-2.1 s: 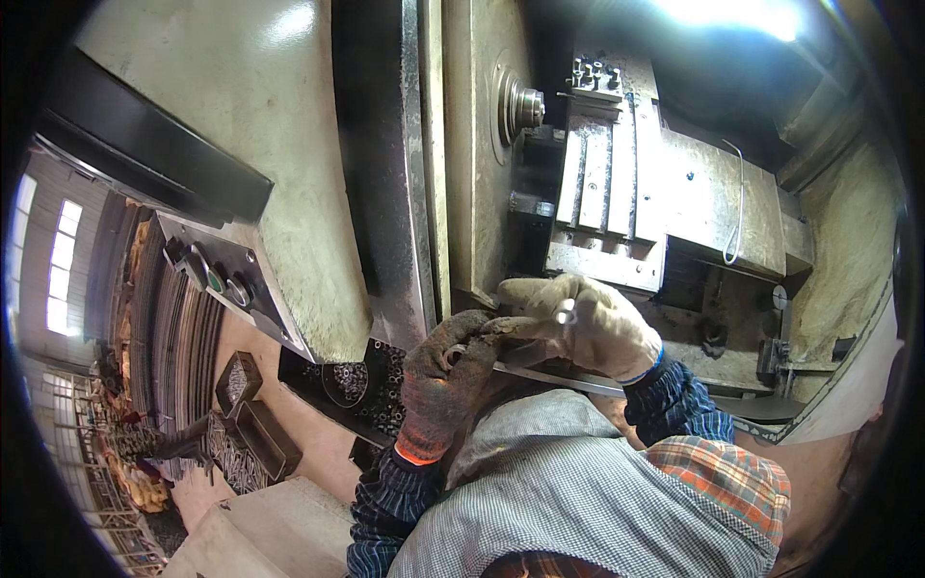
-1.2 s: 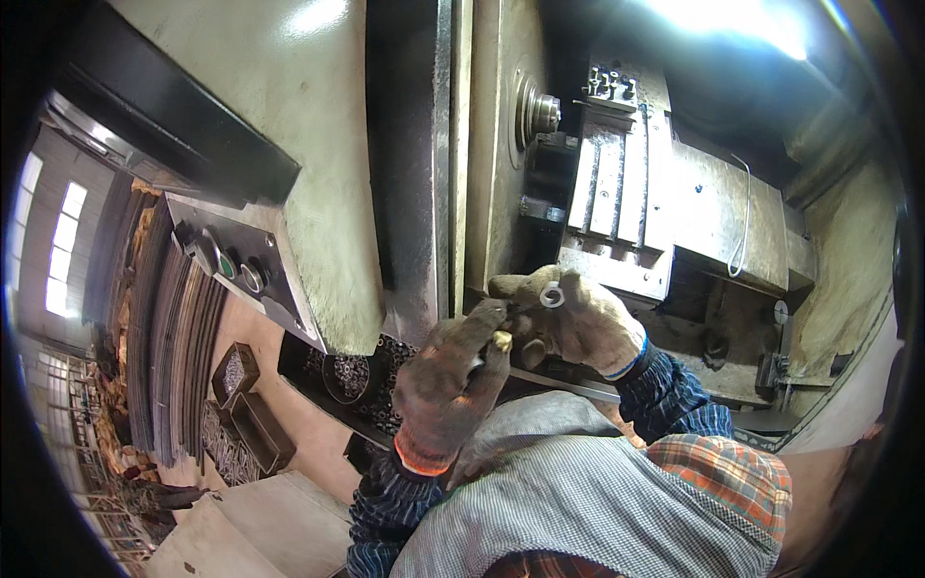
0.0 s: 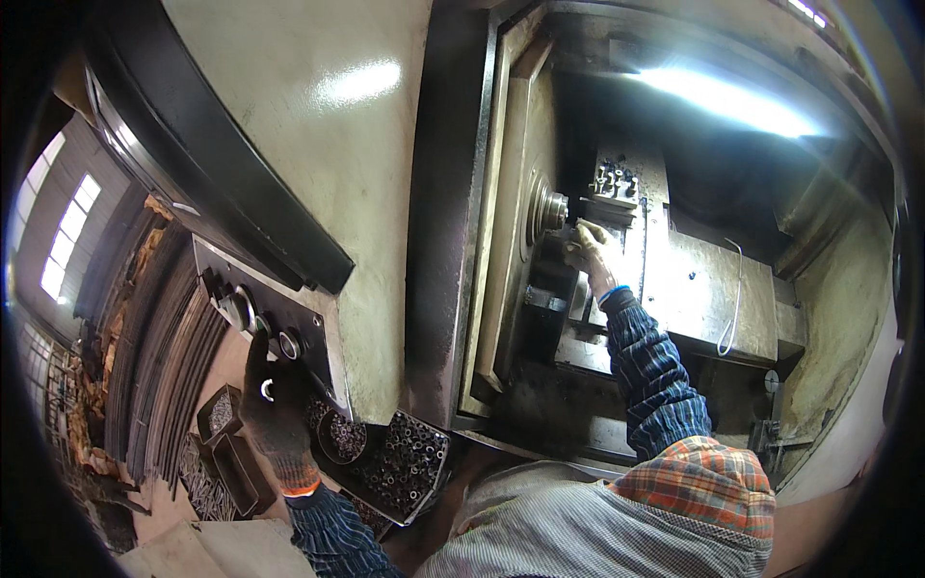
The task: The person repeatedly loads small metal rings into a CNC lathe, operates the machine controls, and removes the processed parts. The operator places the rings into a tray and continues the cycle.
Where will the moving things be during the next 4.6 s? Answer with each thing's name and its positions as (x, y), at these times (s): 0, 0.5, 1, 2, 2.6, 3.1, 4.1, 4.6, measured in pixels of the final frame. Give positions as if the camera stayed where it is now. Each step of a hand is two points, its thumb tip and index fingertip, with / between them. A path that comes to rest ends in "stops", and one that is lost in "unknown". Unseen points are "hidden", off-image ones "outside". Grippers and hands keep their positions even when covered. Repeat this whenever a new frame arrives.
handful of small metal rings: (267, 389) (267, 384) (267, 392) (264, 398) (268, 451) (274, 493) hidden hidden
small metal ring: (577, 227) (574, 206) (572, 214) hidden hidden hidden hidden hidden
left hand: (281, 373)/(261, 339) (277, 363)/(255, 330) (280, 366)/(261, 338) (275, 377)/(258, 346) (312, 384)/(291, 343) (285, 469)/(269, 451) unknown
right hand: (581, 229)/(578, 224) (579, 203)/(579, 203) (574, 208)/(570, 210) (561, 237)/(577, 212) (558, 230)/(566, 212) (589, 223)/(579, 217) unknown

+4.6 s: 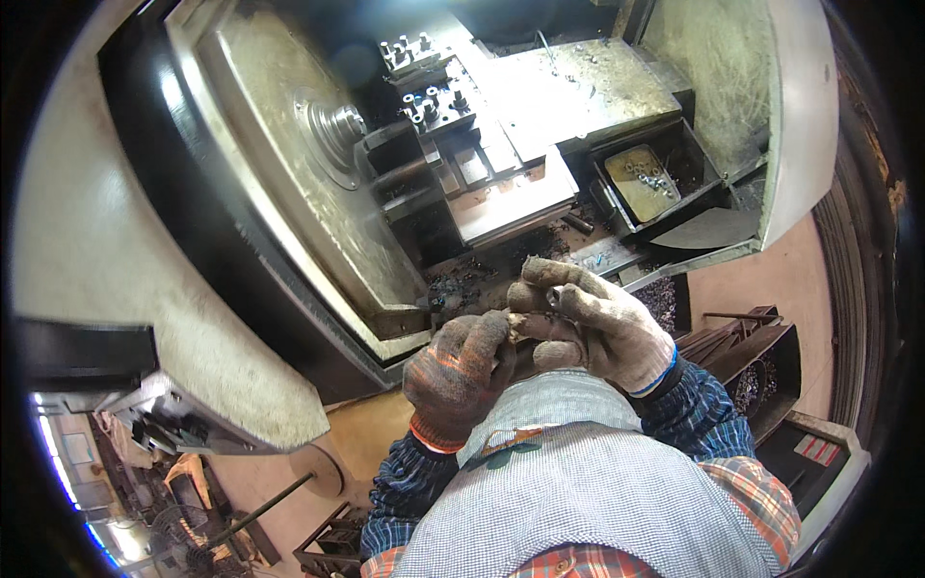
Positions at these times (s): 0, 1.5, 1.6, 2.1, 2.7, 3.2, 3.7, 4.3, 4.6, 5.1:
handful of small metal rings: hidden (337, 419) (302, 495) (288, 517) (237, 492) (251, 491) (251, 495) (250, 490) hidden hidden
small metal ring: (555, 296) (481, 203) hidden hidden hidden (376, 120) (379, 135) hidden hidden hidden
left hand: (503, 342)/(502, 316) (355, 363)/(334, 351) (311, 443)/(284, 441) (271, 505)/(242, 503) (223, 466)/(203, 454) (234, 463)/(212, 456) (238, 461)/(213, 454) (246, 448)/(225, 448) (244, 446)/(224, 442) (253, 447)/(235, 441)
right hand: (578, 283)/(535, 269) (489, 191)/(474, 195) (462, 202)/(448, 193) (396, 87)/(394, 89) (362, 106)/(359, 103) (376, 109)/(383, 112) (386, 113)/(386, 121) (352, 143)/(378, 127) (347, 138)/(373, 136) (352, 141)/(381, 128)

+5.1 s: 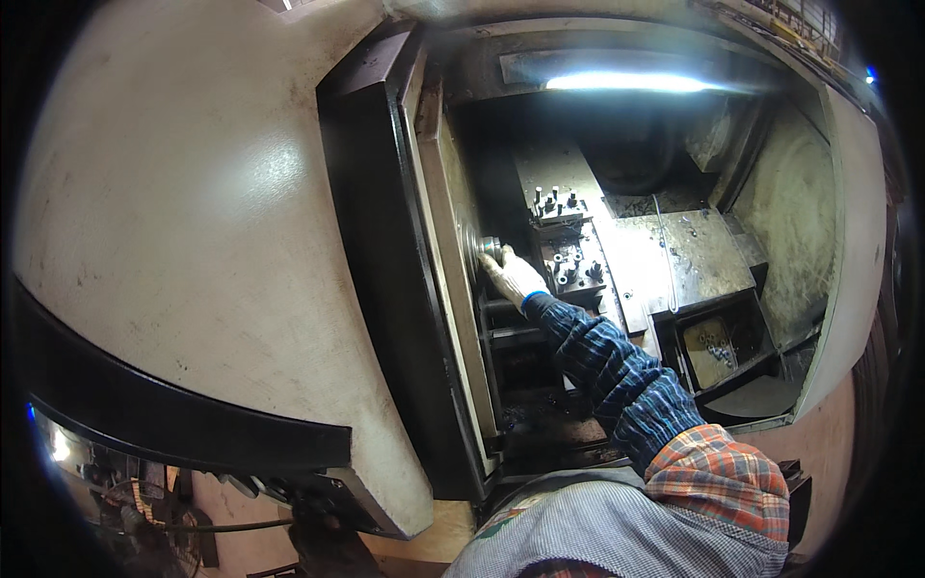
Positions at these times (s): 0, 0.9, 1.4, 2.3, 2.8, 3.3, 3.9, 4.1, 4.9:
left hand: (331, 515)/(310, 502) (332, 524)/(307, 510) (350, 545)/(328, 518) unknown
right hand: (483, 256)/(507, 249) (529, 186)/(533, 178) (662, 422)/(658, 421) unknown

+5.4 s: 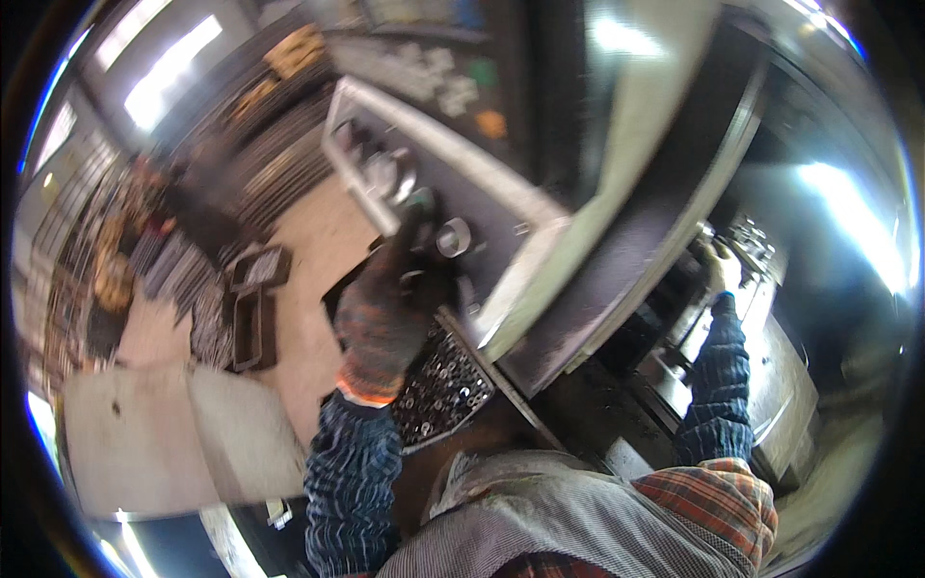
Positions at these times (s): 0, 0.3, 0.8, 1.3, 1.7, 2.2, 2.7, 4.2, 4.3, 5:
handful of small metal rings: (412, 282) (446, 297) (285, 460) outside hidden hidden hidden hidden hidden hidden
small metal ring: hidden hidden hidden (268, 487) outside outside outside hidden hidden hidden
left hand: (429, 267)/(424, 212) (462, 300)/(459, 237) (296, 441)/(280, 416) outside unknown
right hand: (707, 244)/(712, 240) (709, 241)/(717, 239) (730, 253)/(727, 231) (272, 486)/(257, 475) outside outside outside outside outside outside

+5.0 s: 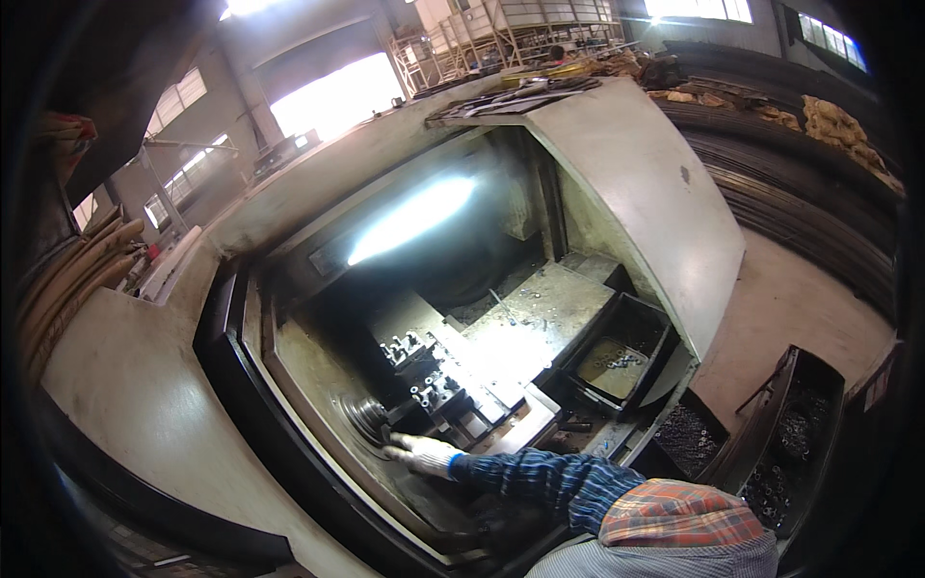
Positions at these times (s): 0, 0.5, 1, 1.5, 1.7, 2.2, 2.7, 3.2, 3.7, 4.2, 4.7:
handful of small metal rings: hidden hidden (630, 542) (754, 489) (781, 484) (822, 507) hidden hidden hidden hidden hidden
right hand: (385, 454)/(389, 432) (612, 475)/(612, 479) (805, 410)/(809, 410) (795, 482)/(799, 464) (801, 494)/(797, 478) unknown

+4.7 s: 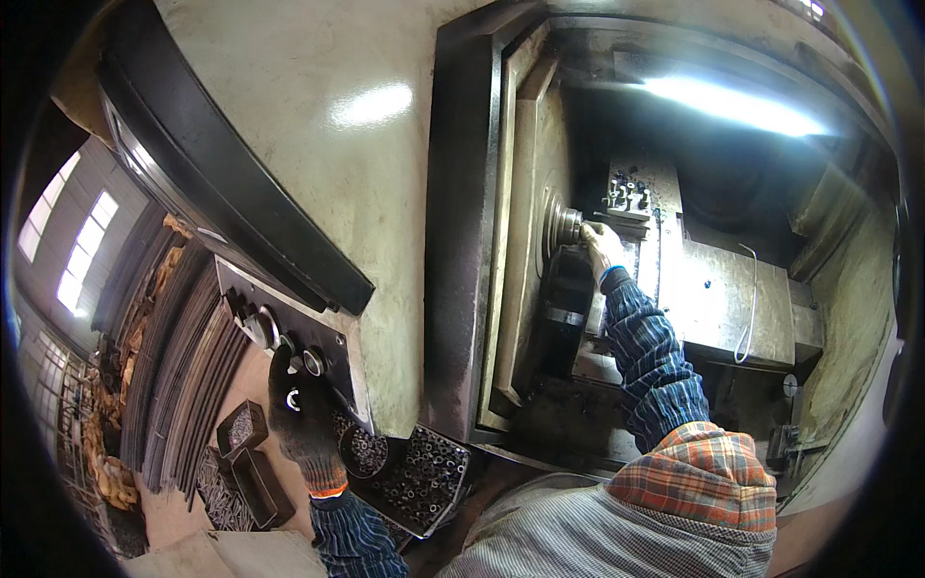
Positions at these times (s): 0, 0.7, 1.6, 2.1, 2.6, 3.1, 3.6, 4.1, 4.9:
handful of small metal rings: (293, 400) (295, 400) (314, 532) hidden hidden hidden hidden hidden hidden
left hand: (300, 374)/(280, 343) (310, 377)/(290, 347) (317, 520)/(287, 497) unknown

